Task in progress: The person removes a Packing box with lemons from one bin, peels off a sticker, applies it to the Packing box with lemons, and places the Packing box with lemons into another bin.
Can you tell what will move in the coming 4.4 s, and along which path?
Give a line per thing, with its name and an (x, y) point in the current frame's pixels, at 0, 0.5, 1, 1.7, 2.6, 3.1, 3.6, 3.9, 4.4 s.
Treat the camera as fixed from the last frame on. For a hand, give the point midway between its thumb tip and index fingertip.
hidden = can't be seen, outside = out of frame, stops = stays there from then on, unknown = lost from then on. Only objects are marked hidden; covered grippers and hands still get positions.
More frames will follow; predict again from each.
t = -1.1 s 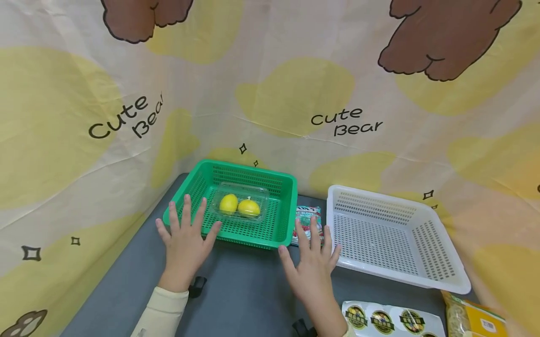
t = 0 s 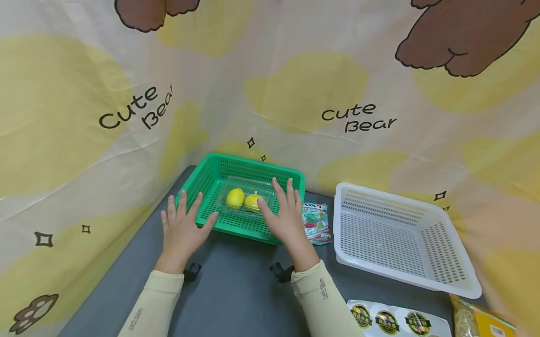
clear plastic box with two lemons: (246, 197) (246, 197) (246, 197) (247, 195) (261, 188) (298, 237) (310, 293) (299, 301) (296, 303)
right hand: (263, 189) (252, 190) (252, 195) (259, 190) (282, 186) (326, 238) (325, 318) (314, 332) (320, 308)

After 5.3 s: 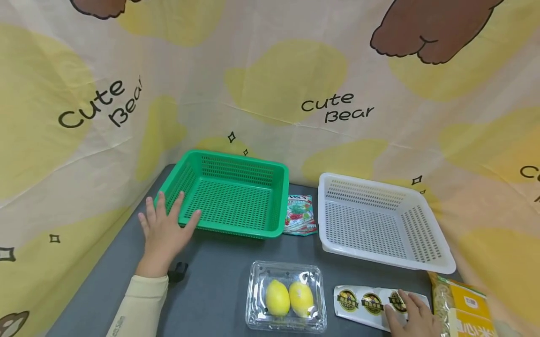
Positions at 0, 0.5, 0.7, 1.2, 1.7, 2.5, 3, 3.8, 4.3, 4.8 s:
round black and gold sticker: (372, 303) (372, 303) (372, 303) (372, 303) (372, 303) (370, 305) (371, 307) (392, 308) (386, 302) (377, 296)
left hand: (186, 203) (277, 244) (343, 296) (364, 321) (361, 328) (360, 327) (360, 325) (360, 332) (373, 330) (343, 307)
right hand: (389, 302) (380, 306) stops

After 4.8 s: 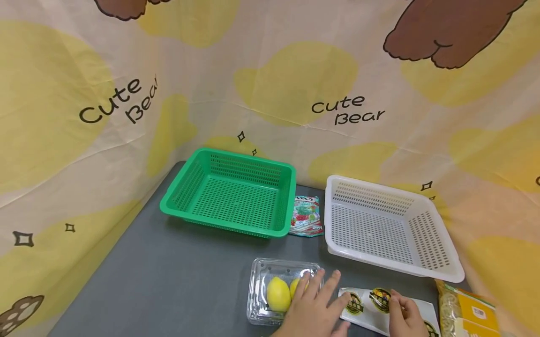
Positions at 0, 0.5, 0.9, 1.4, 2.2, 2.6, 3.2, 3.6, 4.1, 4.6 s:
round black and gold sticker: (381, 300) (320, 279) (298, 278) (290, 288) stops
left hand: (347, 308) (295, 283) (287, 282) (278, 292) (276, 272) stops
right hand: (390, 297) (326, 274) (302, 273) (292, 287) (302, 273) (303, 272) (304, 272) (302, 272) (327, 264) (400, 253)

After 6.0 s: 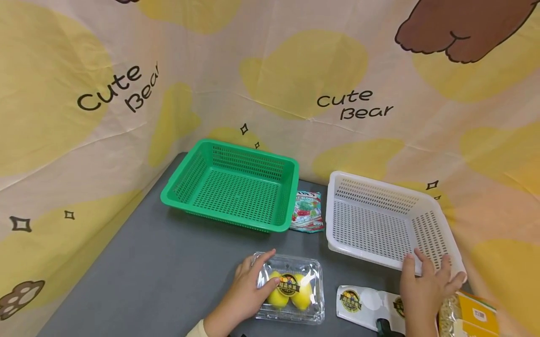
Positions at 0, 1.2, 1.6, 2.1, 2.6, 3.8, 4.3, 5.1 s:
clear plastic box with two lemons: (288, 288) (301, 273) (298, 269) (314, 249) (370, 208) (378, 235) stops
round black and gold sticker: (289, 286) (304, 272) (301, 268) (315, 249) (371, 206) (380, 233) stops
left hand: (275, 266) (280, 250) (276, 246) (288, 224) (345, 185) (362, 211) (368, 204) unknown

